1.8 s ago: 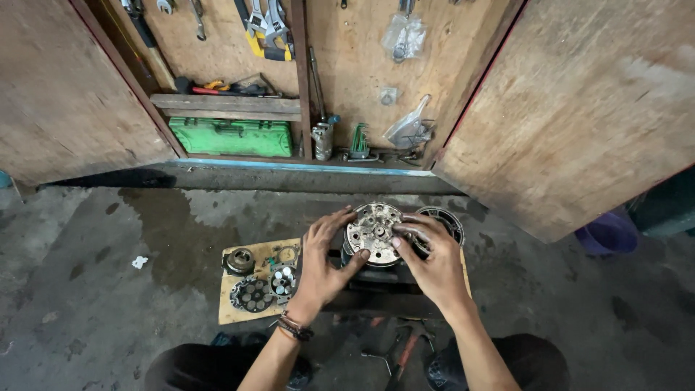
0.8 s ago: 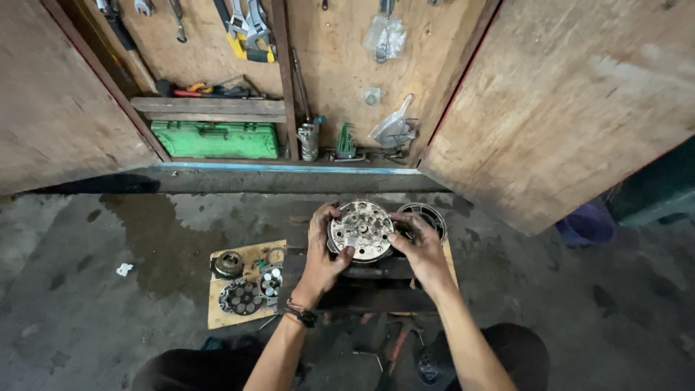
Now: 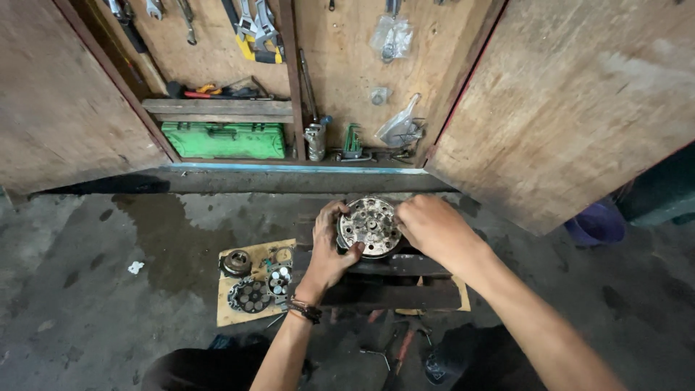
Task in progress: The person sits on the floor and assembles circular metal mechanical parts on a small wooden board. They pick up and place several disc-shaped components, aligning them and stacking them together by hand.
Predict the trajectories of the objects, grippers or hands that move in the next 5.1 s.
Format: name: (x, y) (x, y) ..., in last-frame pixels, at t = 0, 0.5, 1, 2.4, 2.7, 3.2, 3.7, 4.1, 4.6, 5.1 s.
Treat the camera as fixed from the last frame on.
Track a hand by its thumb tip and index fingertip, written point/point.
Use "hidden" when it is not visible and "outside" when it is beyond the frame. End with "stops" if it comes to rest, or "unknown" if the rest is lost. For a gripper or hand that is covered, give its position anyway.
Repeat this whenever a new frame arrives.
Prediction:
right hand: (405, 227)/(412, 224) (401, 231)/(401, 215) (403, 230)/(400, 216) (389, 237)/(392, 197) (393, 252)/(391, 226) (402, 255)/(393, 247) (400, 233)/(398, 222) (400, 230)/(394, 222) (390, 228)/(387, 220) (381, 227)/(378, 222)

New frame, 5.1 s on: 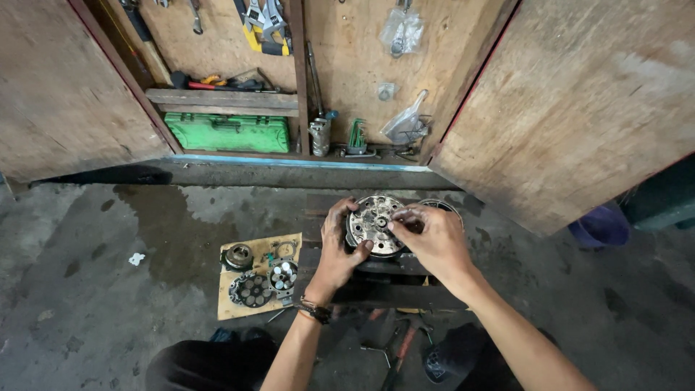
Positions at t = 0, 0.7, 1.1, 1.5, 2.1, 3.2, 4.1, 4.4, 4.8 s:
small lobed metal piece: (381, 222) (381, 222) (381, 223) (380, 223) (378, 223) (380, 223) (381, 223) (466, 241) (477, 284)
left hand: (373, 247)/(358, 211) (373, 246)/(359, 210) (370, 223)/(359, 208) (371, 226)/(359, 211) (372, 225)/(373, 210) (374, 225)/(381, 212) (378, 225)/(378, 216) (378, 228)/(381, 219) (373, 224)/(378, 213)
right hand: (391, 226)/(388, 220) (391, 230)/(390, 225) (392, 226)/(391, 225) (388, 227)/(390, 222) (387, 227)/(389, 221) (392, 228)/(390, 219) (390, 229)/(390, 221) (450, 237)/(448, 232) (464, 275)/(462, 269)

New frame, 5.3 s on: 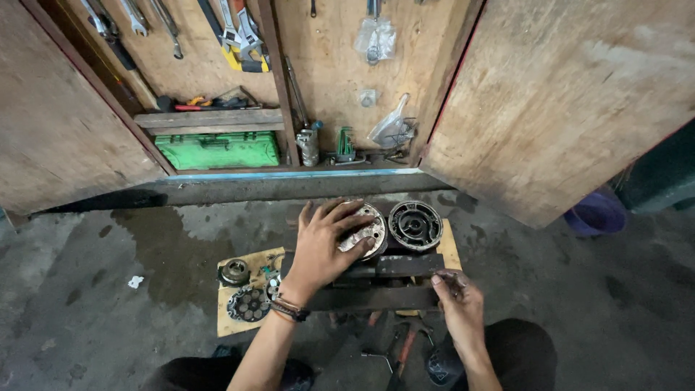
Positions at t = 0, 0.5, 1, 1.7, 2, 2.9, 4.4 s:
round metal cover with concentric ribs: (415, 225) (415, 225) (412, 222) (415, 229) (416, 229) (413, 230) (422, 241)
left hand: (374, 243)/(372, 219) (372, 243)/(371, 219) (372, 241)/(370, 220) (324, 230)/(325, 195) (302, 241)/(308, 210) (354, 243)/(348, 225) (361, 237)/(348, 218)
right hand: (435, 283)/(434, 277) (429, 267)/(427, 260) (427, 233)/(442, 234) (433, 240)/(438, 235) (432, 244)/(438, 230) (425, 245)/(437, 223) (425, 267)/(440, 241)

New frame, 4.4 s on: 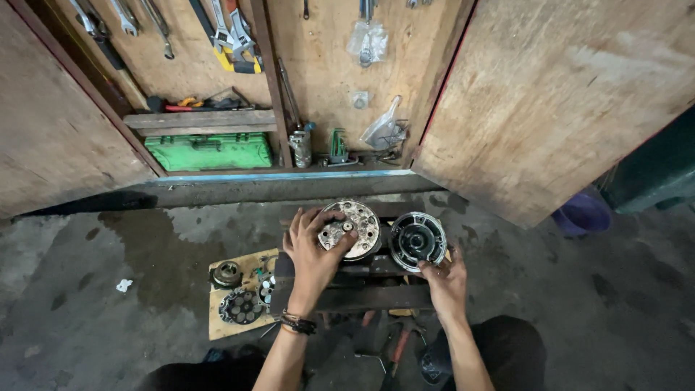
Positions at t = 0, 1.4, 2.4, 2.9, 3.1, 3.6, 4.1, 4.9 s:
round metal cover with concentric ribs: (417, 241) (419, 242) (419, 242) (418, 242) (418, 242) (415, 240) (432, 257) (417, 249)
left hand: (357, 238)/(344, 219) (355, 238)/(344, 221) (360, 243)/(345, 219) (353, 265)/(319, 202) (352, 268)/(331, 197) (354, 262)/(341, 197) (354, 259)/(347, 196) (349, 259)/(338, 199)
right hand: (420, 267)/(435, 241) (423, 267)/(437, 242) (422, 267)/(443, 241) (422, 268)/(440, 242) (424, 268)/(442, 245) (423, 272)/(441, 249) (442, 297)/(466, 273) (428, 287)/(451, 262)

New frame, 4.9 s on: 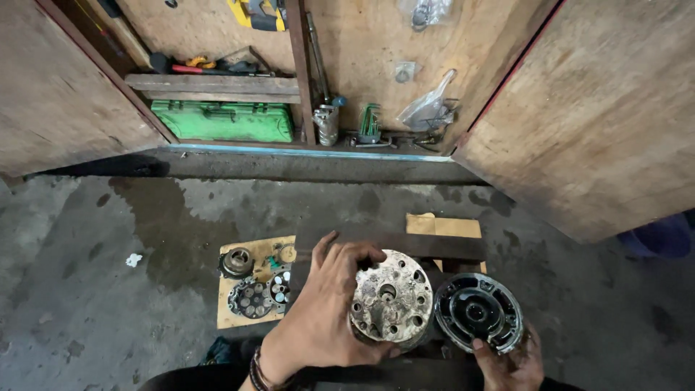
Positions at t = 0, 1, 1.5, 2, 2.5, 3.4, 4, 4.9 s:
perforated round metal plate: (390, 295) (389, 302) (388, 303) (352, 283) (302, 322) (322, 338) (386, 348) (394, 332)
round metal cover with concentric ribs: (478, 313) (476, 313) (474, 314) (478, 311) (469, 306) (475, 306) (480, 323) (483, 359)
left hand: (387, 349)/(380, 258) (383, 351)/(387, 255) (380, 351)/(394, 254) (347, 347)/(352, 231) (305, 390)/(306, 275) outside/(315, 290) outside/(388, 296) outside/(398, 304)
right hand: (479, 348)/(514, 318) (476, 344)/(505, 313) (473, 342)/(503, 311) (472, 337)/(499, 306) (474, 326)/(479, 305) (483, 327)/(498, 312) (490, 335)/(504, 314) (420, 371)/(409, 353)

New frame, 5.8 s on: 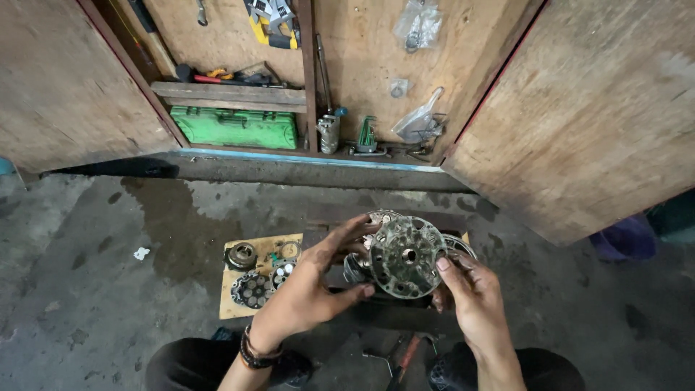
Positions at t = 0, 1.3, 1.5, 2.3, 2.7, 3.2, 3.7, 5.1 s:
perforated round metal plate: (408, 256) (405, 261) (406, 261) (404, 265) (399, 257) (394, 248) (400, 245) (388, 240)
left hand: (367, 294)/(369, 217) (366, 266)/(368, 259) (370, 269)/(375, 267) (368, 263)/(372, 254) (361, 259)/(363, 250) (358, 254)/(361, 249) (365, 259)/(368, 251) (360, 240)/(352, 236)
right hand: (443, 265)/(438, 270) (436, 277)/(430, 268) (439, 277)/(437, 257) (440, 274)/(438, 255) (442, 270)/(436, 253) (436, 275)/(432, 258) (423, 279)/(423, 257) (421, 239)/(422, 231)

